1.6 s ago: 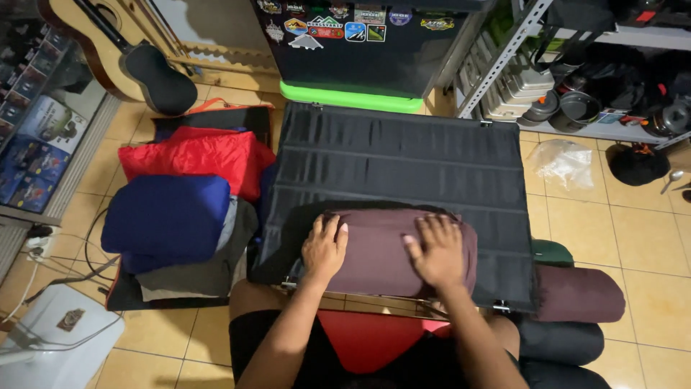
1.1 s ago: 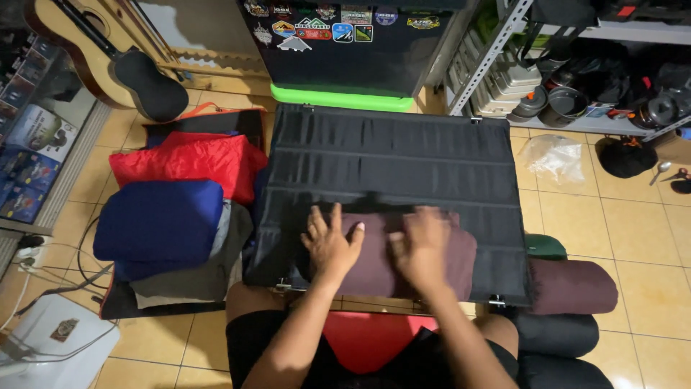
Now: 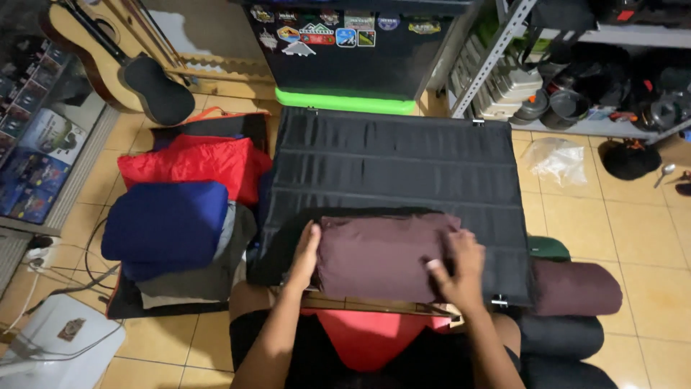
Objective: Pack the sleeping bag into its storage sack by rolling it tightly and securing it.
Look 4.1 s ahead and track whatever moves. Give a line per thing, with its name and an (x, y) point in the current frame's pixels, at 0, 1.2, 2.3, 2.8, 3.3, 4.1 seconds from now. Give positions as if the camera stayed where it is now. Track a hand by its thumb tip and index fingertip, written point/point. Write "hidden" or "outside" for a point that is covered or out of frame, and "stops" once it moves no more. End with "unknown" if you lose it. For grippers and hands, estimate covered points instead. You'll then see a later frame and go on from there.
maroon sleeping bag in drawstring sack: (387, 257) (392, 197) (404, 197) (409, 196) (419, 204) (404, 201)
left hand: (316, 226)/(310, 224) (397, 262)/(401, 250) (388, 260)/(387, 249) (421, 267)/(426, 263) (397, 272)/(388, 253) (414, 270)/(420, 265)
right hand: (432, 264)/(451, 235) (402, 260)/(404, 253) (403, 260)/(408, 259) (411, 256)/(416, 255) (410, 271)/(414, 267) (402, 257)/(404, 254)

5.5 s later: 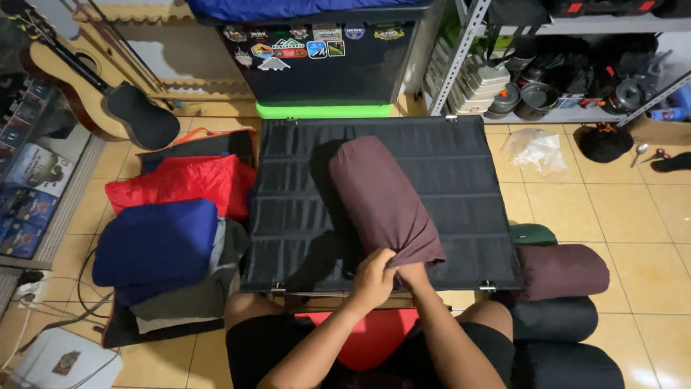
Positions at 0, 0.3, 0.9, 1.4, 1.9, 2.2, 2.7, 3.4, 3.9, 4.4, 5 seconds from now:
maroon sleeping bag in drawstring sack: (383, 202) (388, 208) (385, 206) (381, 208) (381, 208) (383, 203) (388, 213) (416, 240) (382, 251) (374, 257) (365, 256)
left hand: (397, 271)/(397, 260) (385, 280)/(380, 280) (383, 275)/(373, 265) (372, 317)/(372, 327) (380, 363)/(379, 373) (382, 373)/(380, 383) (401, 351)/(403, 352) (342, 219)/(346, 209) (345, 255)/(325, 232) (278, 243)/(281, 234) (281, 234)/(290, 243)
right hand: (394, 267)/(397, 258) (389, 282)/(395, 280) (393, 273)/(395, 254) (374, 287)/(371, 297) (395, 270)/(391, 278) (401, 255)/(398, 258) (413, 286)/(415, 294) (472, 267)/(468, 267) (452, 257)/(463, 248) (470, 246)/(463, 225) (436, 223)/(421, 231)

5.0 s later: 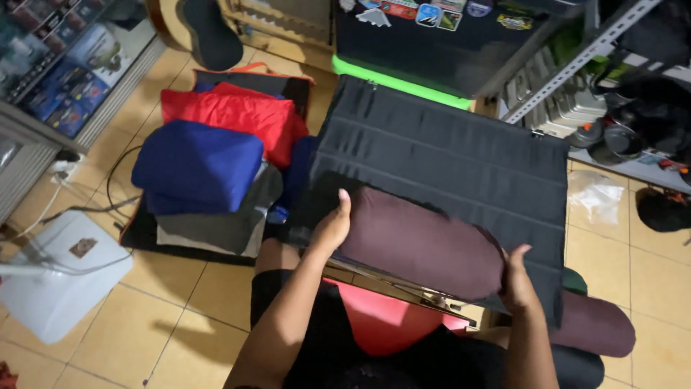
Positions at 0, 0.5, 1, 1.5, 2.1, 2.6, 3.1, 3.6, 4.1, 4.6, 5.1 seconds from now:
maroon sleeping bag in drawstring sack: (423, 243) (422, 234) (425, 241) (424, 239) (421, 237) (422, 236) (375, 230) (378, 230) (368, 230) (374, 227) (365, 231)
left hand: (347, 194)/(344, 205) (437, 241)/(430, 211) (384, 213)/(358, 181) (374, 208)/(352, 192) (370, 206)/(353, 190) (368, 204)/(353, 189) (334, 190)/(316, 178) (418, 229)/(400, 198) (417, 229)/(400, 200) (458, 257)/(460, 236) (440, 250)/(442, 238)
right hand: (519, 234)/(488, 237) (430, 240)/(441, 221) (477, 259)/(490, 258) (478, 254)/(492, 257) (485, 258)/(499, 261) (478, 260)/(483, 262) (425, 244)/(430, 231) (463, 257)/(461, 269) (475, 265)/(477, 264) (450, 252)/(450, 250) (448, 262)/(451, 270)

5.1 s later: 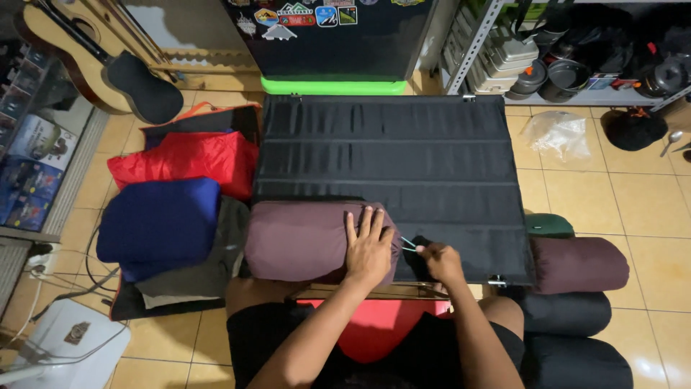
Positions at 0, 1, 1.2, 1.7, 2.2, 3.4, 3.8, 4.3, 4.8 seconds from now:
maroon sleeping bag in drawstring sack: (322, 242) (315, 239) (314, 239) (314, 240) (312, 239) (342, 228) (338, 231) (336, 235) (334, 237)
left hand: (390, 243)/(390, 230) (405, 256)/(397, 249) (405, 252)/(395, 251) (406, 254)/(395, 252) (405, 257)/(403, 233) (267, 201)/(272, 213) (423, 237)/(418, 214) (416, 239)/(405, 231) (421, 237)/(422, 233)
right hand: (416, 247)/(423, 254) (460, 230)/(456, 245) (473, 225)/(466, 235) (486, 240)/(489, 240) (397, 250)/(397, 247) (419, 213)/(413, 212) (414, 222)/(415, 221) (421, 227)/(422, 232) (433, 241)/(435, 247)

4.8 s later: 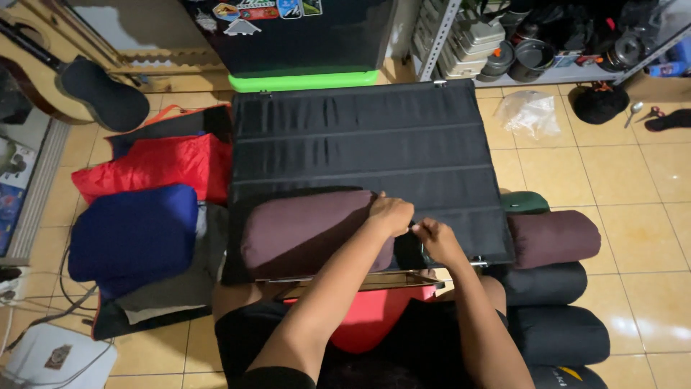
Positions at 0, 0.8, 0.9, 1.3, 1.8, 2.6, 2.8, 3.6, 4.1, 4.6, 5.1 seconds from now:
left hand: (405, 224)/(405, 220) (404, 213)/(403, 215) (403, 209)/(400, 212) (405, 216)/(404, 209) (420, 237)/(410, 223) (413, 214)/(415, 218) (412, 222)/(416, 216) (408, 230)/(411, 220) stops
right hand: (416, 227)/(419, 233) (421, 246)/(418, 244) (443, 247)/(441, 243) (460, 235)/(460, 228) (428, 211)/(430, 206) (413, 221)/(416, 219) (413, 221)/(415, 217) (416, 225)/(413, 223) (432, 227)/(429, 226) (453, 227)/(450, 226) (477, 230)/(475, 228)

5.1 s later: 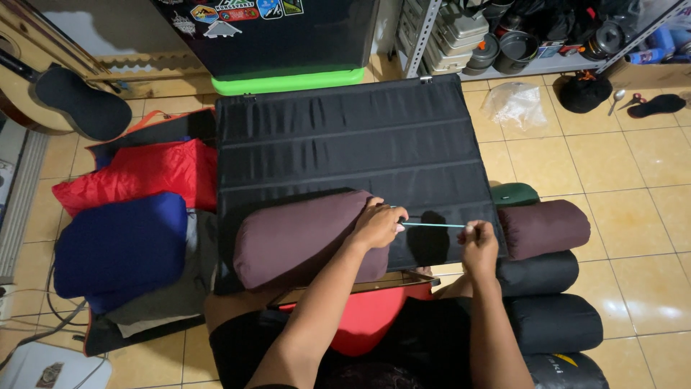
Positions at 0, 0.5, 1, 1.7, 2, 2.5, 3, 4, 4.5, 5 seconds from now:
left hand: (400, 228)/(405, 219) (400, 228)/(404, 220) (398, 229)/(402, 220) (399, 228)/(398, 218) (388, 223)/(386, 214) (377, 220)/(375, 212) (379, 214)/(378, 207) (228, 217)/(241, 215) (351, 204)/(350, 190) (404, 218)/(406, 219)
right hand: (471, 226)/(468, 225) (465, 232)/(465, 227) (402, 223)/(404, 220) (420, 227)/(422, 231) (418, 228)/(420, 232) (428, 232)/(430, 235) (427, 224)/(432, 227) (379, 222)/(362, 228) (381, 228)/(383, 208) (429, 217)/(430, 218)

